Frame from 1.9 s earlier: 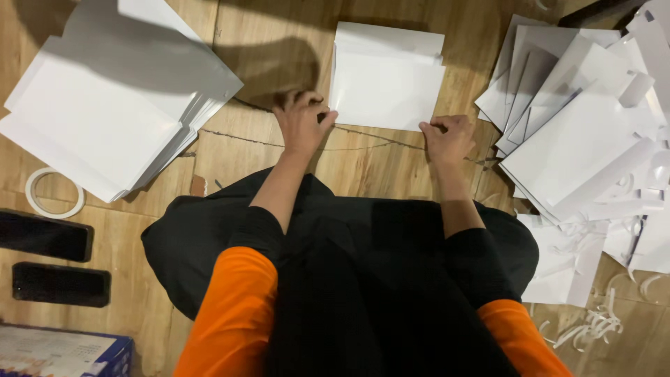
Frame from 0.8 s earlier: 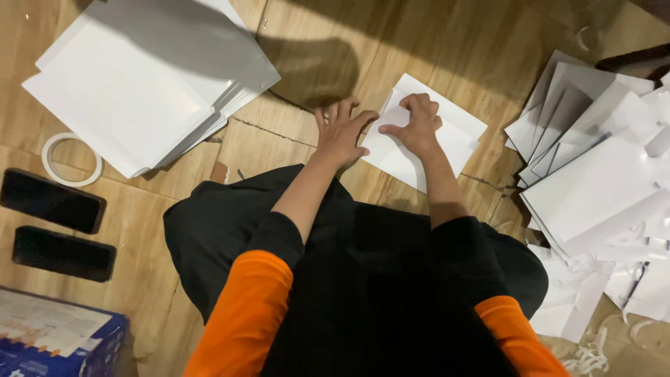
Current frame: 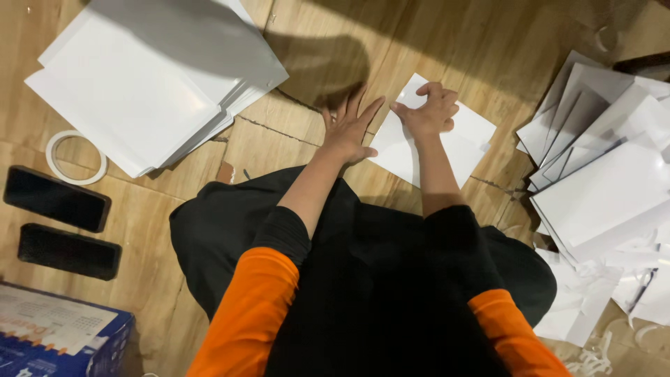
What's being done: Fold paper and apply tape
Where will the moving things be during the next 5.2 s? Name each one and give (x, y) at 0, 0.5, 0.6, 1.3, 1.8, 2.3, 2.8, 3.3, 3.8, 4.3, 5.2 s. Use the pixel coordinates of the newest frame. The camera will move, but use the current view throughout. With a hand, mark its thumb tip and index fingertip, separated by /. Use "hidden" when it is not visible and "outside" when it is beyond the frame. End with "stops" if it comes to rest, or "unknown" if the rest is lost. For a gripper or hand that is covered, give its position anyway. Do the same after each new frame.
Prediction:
white folded paper sheet: (431, 134) (412, 126) (402, 125) (398, 124) (398, 123) (402, 124) (392, 132) (620, 186) stops
white folded paper sheet: (147, 79) (147, 79) (147, 79) (147, 79) (147, 79) (147, 79) (147, 79) (147, 79) (147, 60) (138, 60) (444, 131)
left hand: (375, 155)/(381, 99) (435, 176)/(452, 147) (441, 178)/(448, 149) (443, 177)/(448, 148) (442, 180)/(453, 154) (432, 170)/(444, 144) (422, 147)/(423, 126) (194, 127)/(182, 120) (177, 128)/(176, 130) (157, 122)/(150, 121) (391, 172)/(383, 147)
right hand: (394, 108)/(419, 96) (462, 169)/(464, 159) (442, 164)/(452, 151) (444, 165)/(454, 155) (462, 138)/(470, 141) (443, 176)/(471, 161) (428, 164)/(434, 159) (557, 204)/(549, 205) (500, 190)/(498, 186) (476, 184)/(482, 178) (411, 181)/(436, 168)

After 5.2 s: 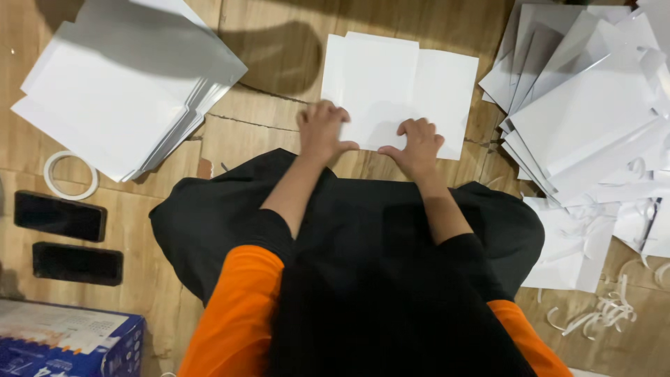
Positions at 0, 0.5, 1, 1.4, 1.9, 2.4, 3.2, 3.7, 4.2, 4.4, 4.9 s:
white folded paper sheet: (398, 96) (400, 84) (383, 124) (383, 126) (384, 126) (382, 124) (371, 94) stops
left hand: (358, 146)/(346, 124) (387, 97)/(376, 37) (382, 107)/(369, 71) (384, 109)/(371, 72) (382, 108)/(370, 72) (382, 108)/(370, 71) (372, 160)/(367, 111) (369, 146)/(365, 114) (368, 147)/(367, 116) (367, 147)/(366, 122) (368, 147)/(365, 134)
right hand: (379, 152)/(401, 136) (376, 63)/(400, 14) (400, 92)/(399, 82) (418, 82)/(420, 89) (418, 81)/(420, 87) (411, 81)/(411, 79) (394, 157)/(391, 148) (382, 153)/(382, 152) (390, 161)/(395, 154) (383, 156)/(383, 151) (379, 149)/(382, 150)

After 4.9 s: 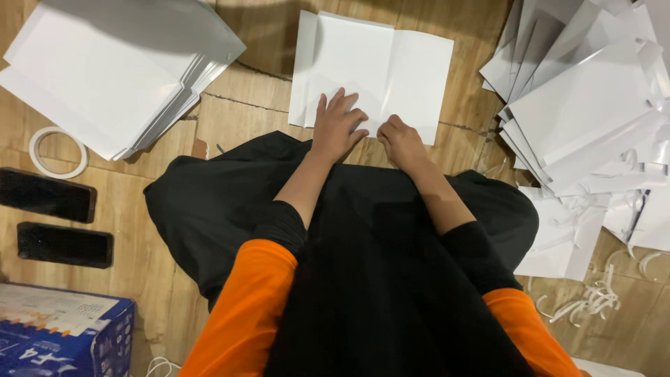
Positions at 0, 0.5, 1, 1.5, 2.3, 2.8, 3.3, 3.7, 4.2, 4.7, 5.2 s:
white folded paper sheet: (372, 80) (376, 58) (454, 36) (393, 95) (391, 70) (392, 77) (391, 76) (392, 78) (379, 80) (373, 77) (375, 77)
left hand: (367, 133)/(364, 120) (374, 92)/(370, 96) (363, 45)/(363, 37) (334, 102)/(334, 104) (334, 106)/(329, 103) (335, 110)/(340, 69) (327, 109)/(338, 49) (338, 113)/(332, 43) (396, 120)/(411, 89) (410, 122)/(416, 101) (406, 121)/(411, 95)
right hand: (378, 136)/(381, 136) outside/(662, 168) (518, 73)/(517, 98) (433, 117)/(432, 115) (424, 122)/(444, 102) (343, 79)/(356, 41) (340, 77)/(359, 53) (348, 45)/(370, 42) (426, 116)/(427, 108) (424, 91)/(438, 90) (420, 82)/(450, 82)

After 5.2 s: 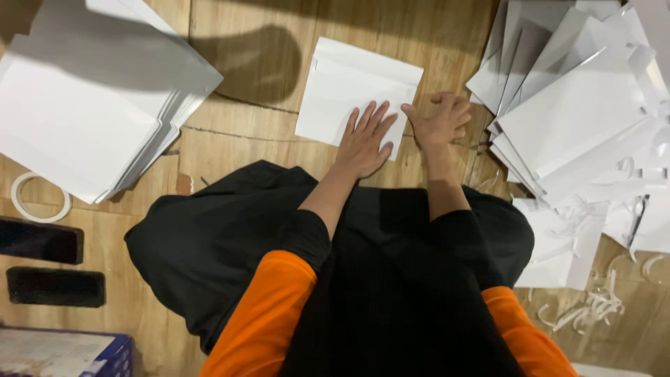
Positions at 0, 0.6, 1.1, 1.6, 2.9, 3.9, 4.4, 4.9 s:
white folded paper sheet: (359, 98) (355, 106) (568, 87) (594, 137) stops
white folded paper sheet: (92, 99) (92, 99) (92, 99) (99, 101) (233, 45) (382, 103) (370, 130) (370, 133)
left hand: (393, 144)/(397, 117) (384, 140)/(377, 101) (165, 104)/(149, 80) (147, 147)/(140, 149) (247, 109)/(246, 113) (322, 142)/(318, 100) (365, 116)/(355, 68) (372, 114)/(354, 75)
right hand: (404, 104)/(435, 102) (381, 146)/(390, 140) (548, 149)/(543, 149) (449, 129)/(453, 125) (329, 152)/(330, 126) (389, 135)/(406, 105) (357, 96)/(361, 78) (417, 90)/(420, 88)

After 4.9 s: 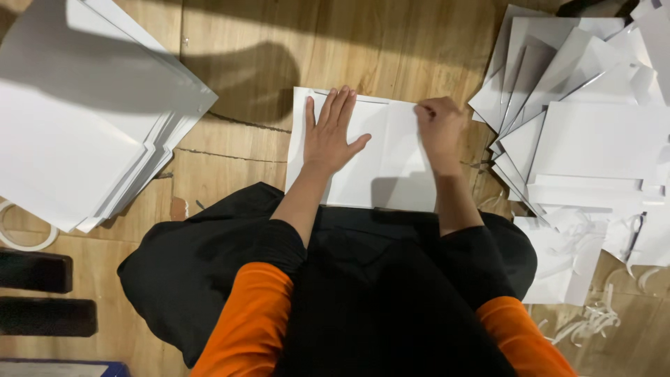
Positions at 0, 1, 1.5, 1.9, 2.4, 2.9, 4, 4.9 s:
white folded paper sheet: (368, 151) (366, 149) (370, 141) (361, 128) (359, 125) (361, 130) (383, 153) (373, 134)
curled white tape backing strip: hidden (410, 102) (459, 123) (502, 142) (564, 169) stops
left hand: (372, 135)/(353, 94) (369, 134)/(352, 93) (366, 121)/(348, 78) (372, 180)/(356, 121) (363, 177)/(353, 137) (364, 178)/(354, 139) (376, 171)/(374, 173) (313, 140)/(316, 141)
right hand: (417, 107)/(420, 105) (428, 90)/(418, 91) (536, 116)/(536, 108) (429, 152)/(429, 144) (378, 177)/(379, 176) (388, 184)/(390, 186) (534, 175)/(569, 159) (422, 141)/(425, 145)

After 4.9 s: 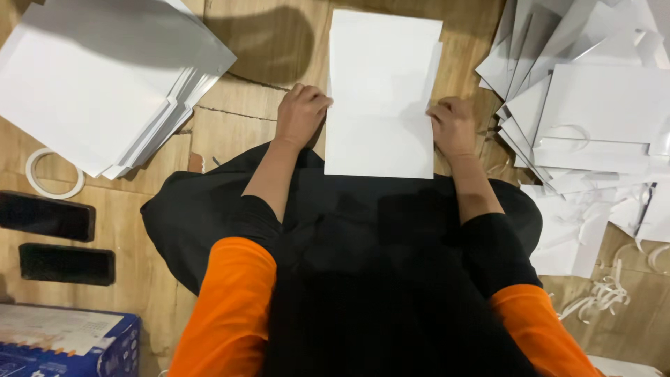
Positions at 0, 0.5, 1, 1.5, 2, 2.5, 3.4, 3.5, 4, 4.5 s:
white folded paper sheet: (382, 96) (386, 73) (386, 67) (381, 65) (378, 66) (380, 66) (359, 75) stops
left hand: (324, 105)/(327, 105) (331, 110)/(327, 109) (327, 106)/(327, 108) (330, 108)/(325, 104) (329, 109)/(332, 60) (329, 109)/(321, 50) (390, 118)/(395, 89) (393, 117)/(394, 86) (397, 121)/(400, 92) (394, 125)/(400, 92)
right hand: (429, 110)/(432, 114) (433, 128)/(432, 120) (422, 115)/(443, 98) (357, 102)/(365, 86) (335, 80)/(347, 60) (328, 67)/(356, 51) (404, 111)/(409, 106) (402, 111)/(407, 105) (405, 82)/(419, 64) (407, 81)/(415, 77)

